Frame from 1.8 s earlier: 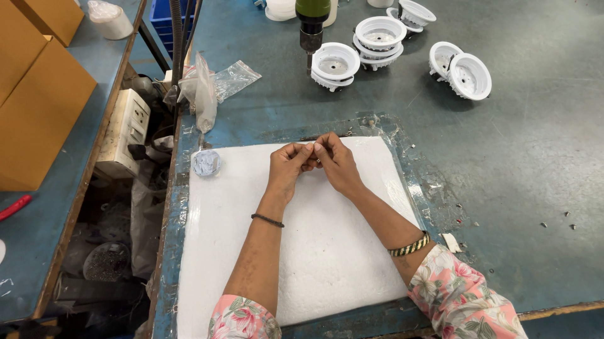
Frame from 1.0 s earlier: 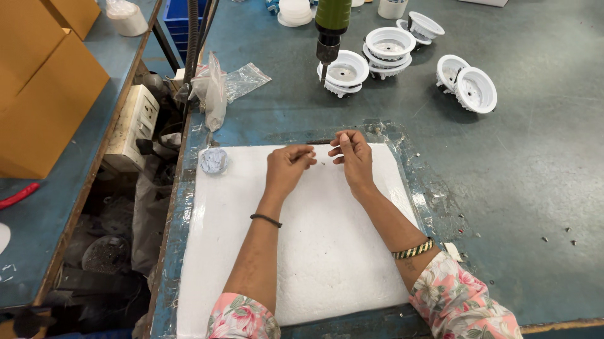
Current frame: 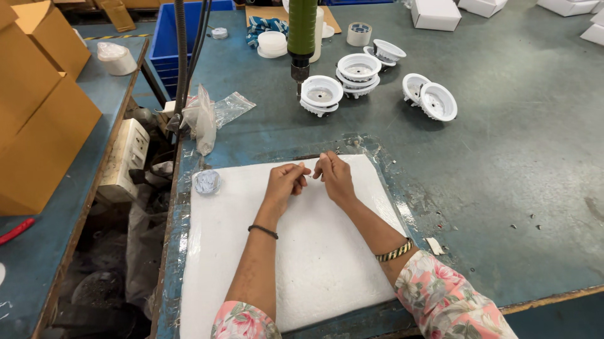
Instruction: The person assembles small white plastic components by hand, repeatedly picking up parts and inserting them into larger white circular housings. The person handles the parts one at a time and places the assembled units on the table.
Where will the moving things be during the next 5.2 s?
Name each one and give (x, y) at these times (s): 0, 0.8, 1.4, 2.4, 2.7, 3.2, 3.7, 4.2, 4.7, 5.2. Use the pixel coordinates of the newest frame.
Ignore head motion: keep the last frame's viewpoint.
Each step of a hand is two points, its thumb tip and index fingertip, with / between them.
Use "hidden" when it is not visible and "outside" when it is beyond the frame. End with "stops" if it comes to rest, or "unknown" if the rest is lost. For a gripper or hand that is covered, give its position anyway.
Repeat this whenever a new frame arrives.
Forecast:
right hand: (322, 154)/(318, 167) (307, 164)/(307, 159) (313, 166)/(312, 167) (313, 160)/(305, 158) (307, 162)/(304, 161) (305, 164)/(306, 166) (305, 165)/(307, 168) (306, 158)/(316, 149) (311, 152)/(315, 146) (313, 151)/(314, 147)

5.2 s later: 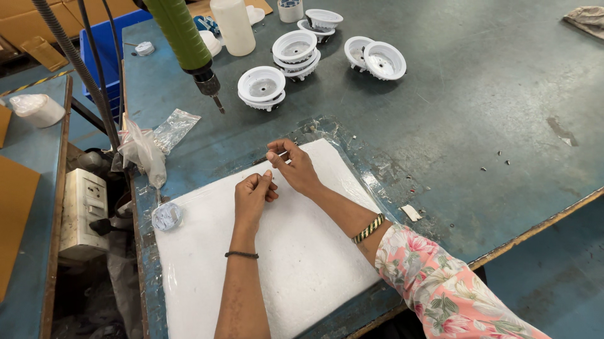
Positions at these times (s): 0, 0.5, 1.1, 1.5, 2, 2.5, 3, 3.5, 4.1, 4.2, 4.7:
white circular plastic housing: (261, 85) (261, 85) (261, 85) (261, 85) (264, 86) (250, 101) (201, 176) (197, 183) (190, 183) (191, 184) (197, 183)
left hand: (269, 171)/(270, 189) (270, 171)/(273, 187) (266, 170)/(275, 190) (251, 168)/(263, 177) (268, 166)/(269, 172) (251, 158)/(252, 157) (137, 180)/(176, 143) (148, 190)/(168, 154) (133, 197)/(170, 155) (132, 194)/(172, 152) (140, 189)/(181, 150)
right hand: (267, 155)/(270, 150) (268, 155)/(268, 151) (272, 151)/(276, 170) (271, 161)/(271, 151) (276, 83)/(279, 82) (267, 81)/(271, 80) (172, 148)/(187, 151) (165, 142)/(171, 145) outside outside outside/(218, 332)

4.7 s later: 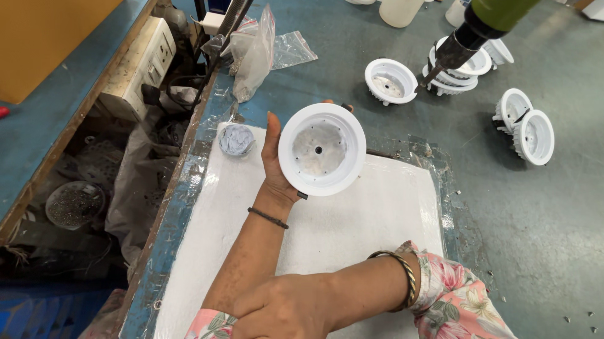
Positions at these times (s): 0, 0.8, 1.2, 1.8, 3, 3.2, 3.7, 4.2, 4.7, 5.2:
white circular plastic housing: (322, 150) (366, 175) (423, 234) (433, 232) (448, 241) (450, 241) (452, 247) (453, 250) (463, 242) (434, 244)
left hand: (266, 114)/(331, 104) (345, 144)/(381, 143) (398, 190)/(433, 216) (396, 199)/(425, 205) (415, 213)/(438, 213) (415, 214)/(439, 214) (421, 218)/(444, 221) (427, 222)/(450, 224) (416, 211)/(446, 211) (395, 201)/(427, 207)
right hand: outside/(264, 336) (354, 195)/(351, 157) (502, 230)/(527, 205) (427, 286)/(440, 248) (436, 289)/(446, 252) (436, 288)/(445, 252) (451, 283)/(447, 266) (451, 285)/(449, 275) (465, 293)/(462, 263) (396, 325)/(427, 277)

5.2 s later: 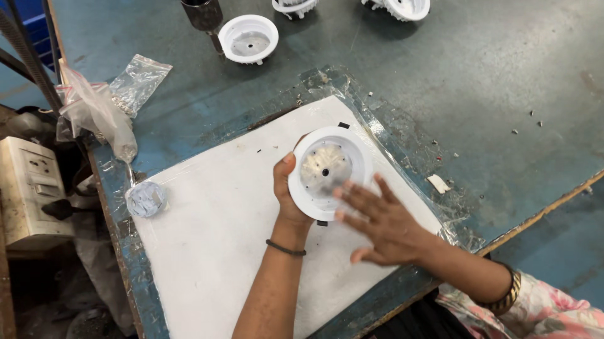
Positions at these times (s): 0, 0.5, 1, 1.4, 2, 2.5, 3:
white circular plastic housing: (328, 174) (334, 176) (358, 181) (359, 183) (282, 148) (286, 114) outside
left hand: (286, 155)/(321, 136) (287, 154)/(325, 146) (313, 164)/(349, 145) (305, 159)/(345, 151) (238, 136)/(267, 118) (249, 132)/(253, 108) (239, 109)/(248, 90)
right hand: (353, 255)/(346, 202) (398, 175)/(405, 148) (386, 190)/(381, 207) (426, 159)/(411, 193) (367, 187)/(364, 170) (295, 95)/(296, 98) (263, 11)/outside

